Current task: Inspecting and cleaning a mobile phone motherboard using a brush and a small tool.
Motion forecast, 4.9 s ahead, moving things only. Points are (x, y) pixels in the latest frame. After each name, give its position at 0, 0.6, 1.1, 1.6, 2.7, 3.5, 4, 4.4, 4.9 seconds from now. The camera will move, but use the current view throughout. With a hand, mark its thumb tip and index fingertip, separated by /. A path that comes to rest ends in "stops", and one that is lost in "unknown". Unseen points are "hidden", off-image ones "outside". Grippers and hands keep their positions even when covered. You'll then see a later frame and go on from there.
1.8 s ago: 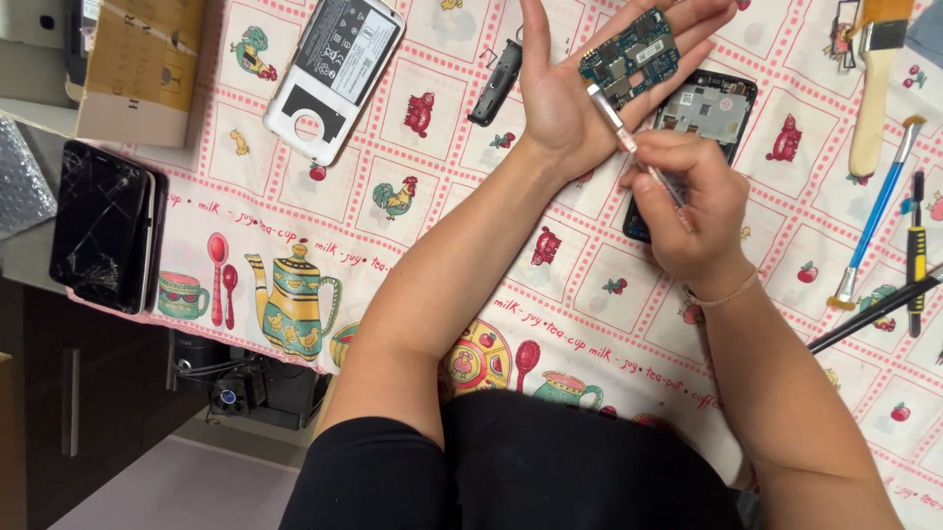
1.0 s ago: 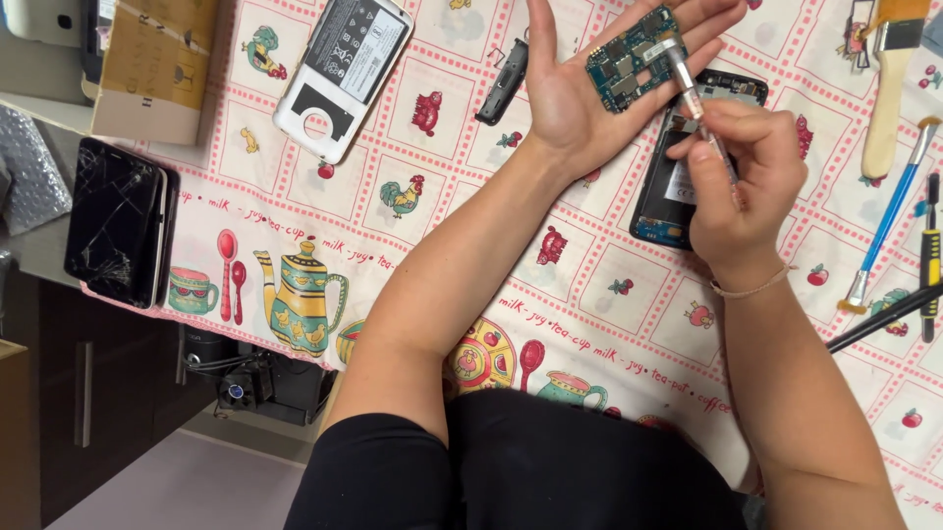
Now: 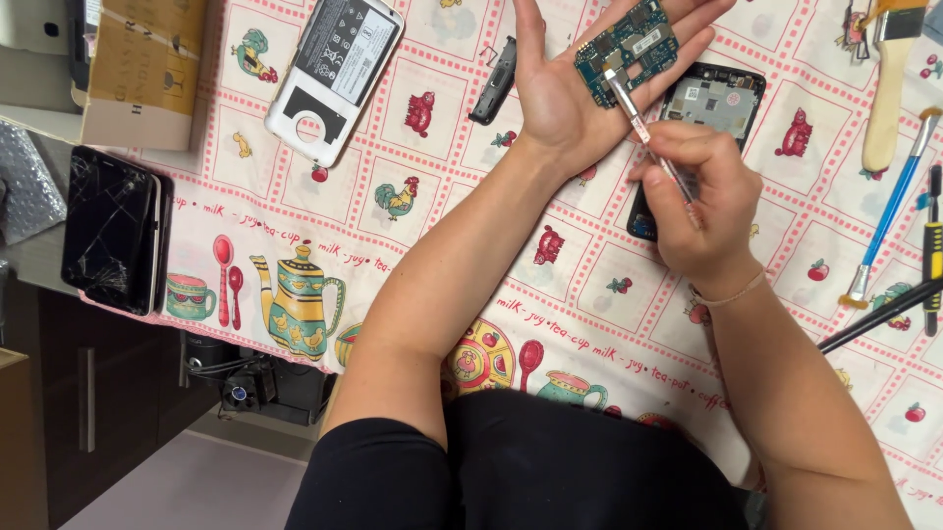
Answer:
small pink and silver brush: (651, 146) (649, 150) (670, 133) (710, 116) (695, 130) (699, 130) (703, 129) (675, 143) (652, 158)
right hand: (659, 163)/(666, 149) (650, 167)/(655, 158) (671, 154)/(676, 144) (709, 133)/(721, 126) (702, 143)/(712, 136) (704, 143)/(712, 137) (706, 144)/(714, 137) (688, 155)/(695, 148) (664, 171)/(665, 163)

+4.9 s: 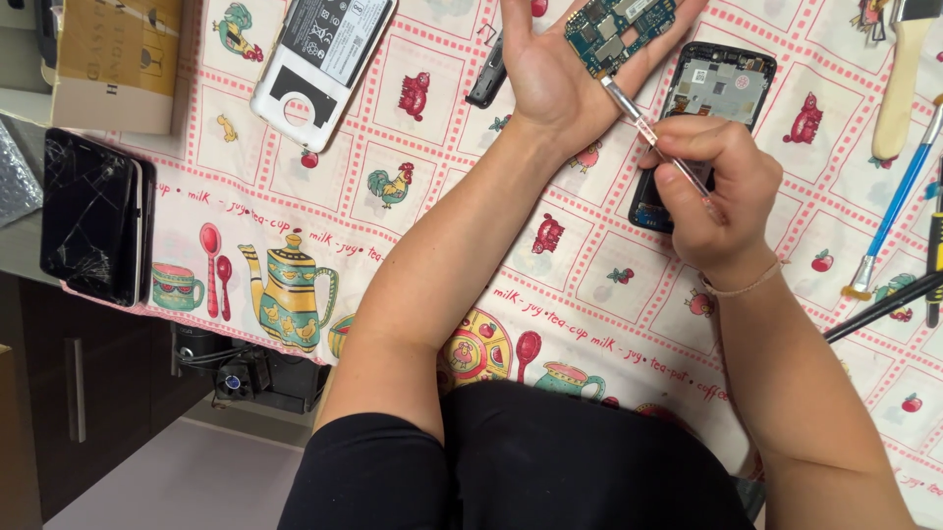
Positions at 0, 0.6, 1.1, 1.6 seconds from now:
small pink and silver brush: (659, 146) (674, 131) (661, 137) (655, 127)

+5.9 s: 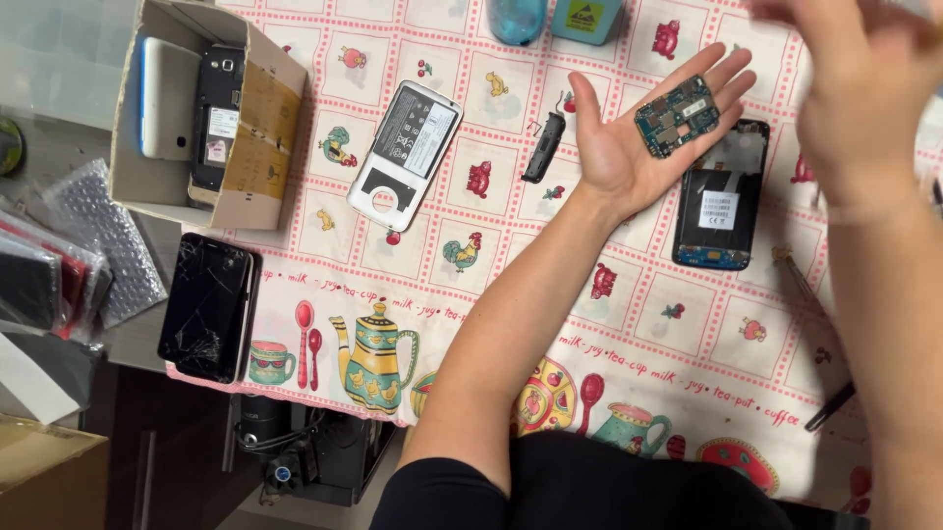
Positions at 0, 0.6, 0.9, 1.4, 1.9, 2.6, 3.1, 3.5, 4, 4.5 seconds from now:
green phone motherboard: (676, 116) (669, 116) (672, 116) (667, 116) (664, 114) (648, 117) (647, 117) (649, 121) stops
blue double-ended brush: hidden (722, 189) (714, 187) (706, 182) (714, 174) (716, 181) (704, 188) (729, 168) stops
left hand: (562, 67)/(721, 50) (581, 76)/(716, 50) (580, 74)/(713, 59) (569, 81)/(691, 61) (564, 82)/(687, 60) (549, 80)/(660, 69) (555, 83)/(659, 72) (557, 82)/(660, 73) (570, 82)/(678, 78) (566, 83)/(667, 77)

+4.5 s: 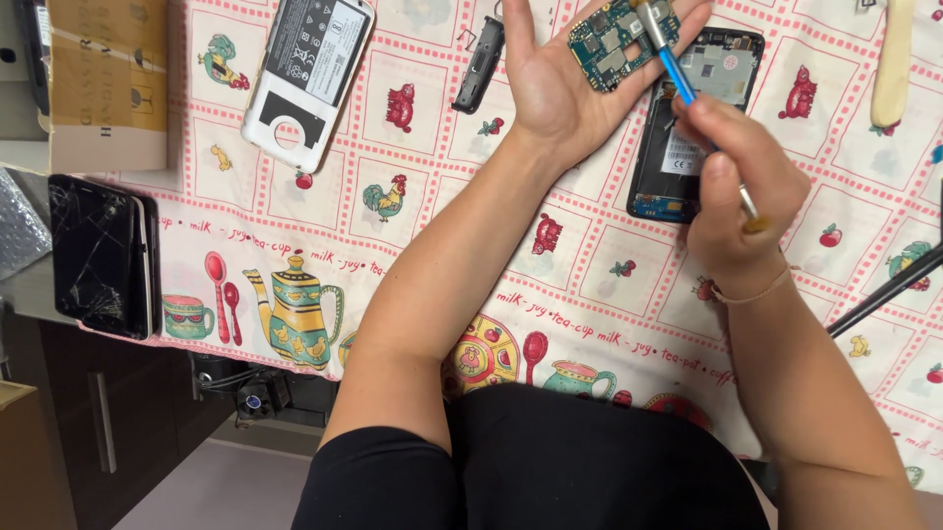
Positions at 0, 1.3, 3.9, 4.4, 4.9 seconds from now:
blue double-ended brush: (695, 112) (736, 113) (687, 142) (672, 145) (674, 137)
right hand: (727, 155)/(701, 111) (758, 164)/(729, 122) (722, 179)/(686, 145) (699, 190)/(665, 157) (698, 182)/(665, 144)

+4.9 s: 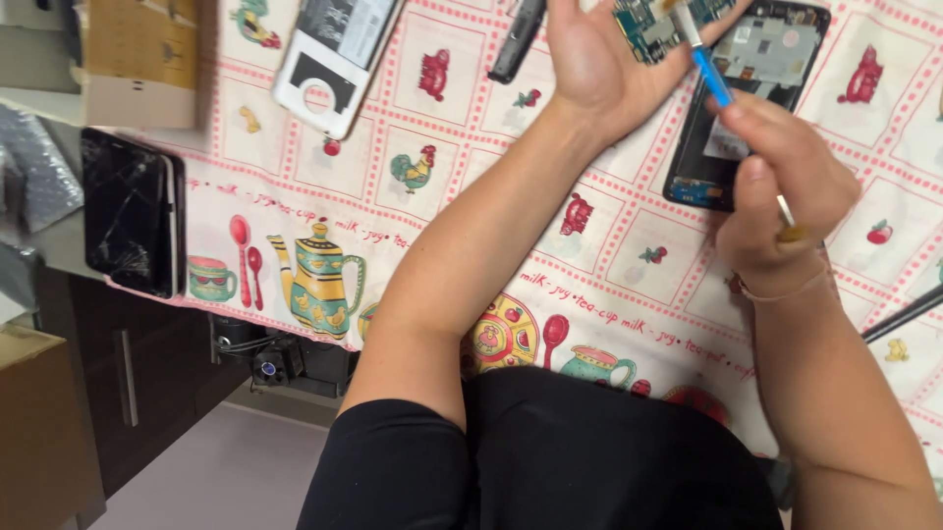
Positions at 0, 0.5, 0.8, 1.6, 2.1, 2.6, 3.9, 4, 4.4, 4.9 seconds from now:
green phone motherboard: hidden (662, 3) (662, 4) outside outside outside (712, 67) (715, 50) (689, 6) (679, 12)
blue double-ended brush: (728, 112) (729, 123) (725, 128) outside (882, 193) stops
long black-handled brush: (905, 317) (905, 317) (905, 317) (905, 317) (905, 317) hidden (878, 304) (834, 287) (748, 214) (758, 209)
right hand: (752, 161)/(717, 119) (761, 168)/(724, 130) (768, 171)/(727, 136) outside outside unknown

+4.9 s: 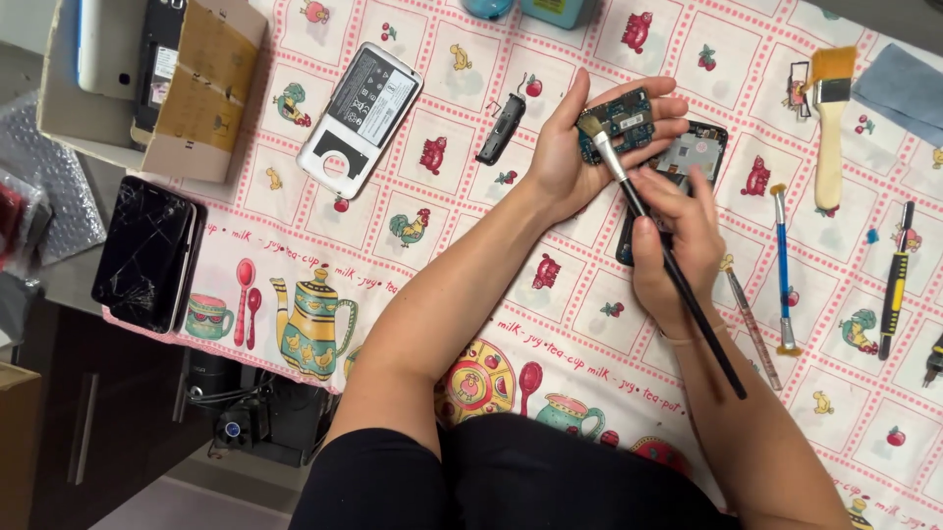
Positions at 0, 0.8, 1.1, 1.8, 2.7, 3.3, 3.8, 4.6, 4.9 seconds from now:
green phone motherboard: (614, 127) (610, 123) (612, 133) (601, 135) (605, 126) (599, 119) (592, 115) (595, 116) (609, 126)
long black-handled brush: (667, 258) (663, 283) (698, 285) (656, 297) (652, 277) (651, 269) (676, 261) (672, 251) (680, 260)
left hand: (585, 67)/(667, 85) (579, 69)/(652, 71) (587, 76)/(657, 83) (554, 75)/(647, 85) (521, 76)/(655, 92) (517, 73)/(638, 79) (520, 71)/(627, 74) (528, 67)/(630, 76) (558, 67)/(653, 92)
right hand: (646, 217)/(643, 191) (620, 242)/(619, 205) (657, 235)/(650, 199) (630, 246)/(620, 218) (640, 249)/(627, 222) (640, 246)/(631, 222) (654, 239)/(645, 217) (651, 237)/(642, 212) (662, 234)/(648, 209)

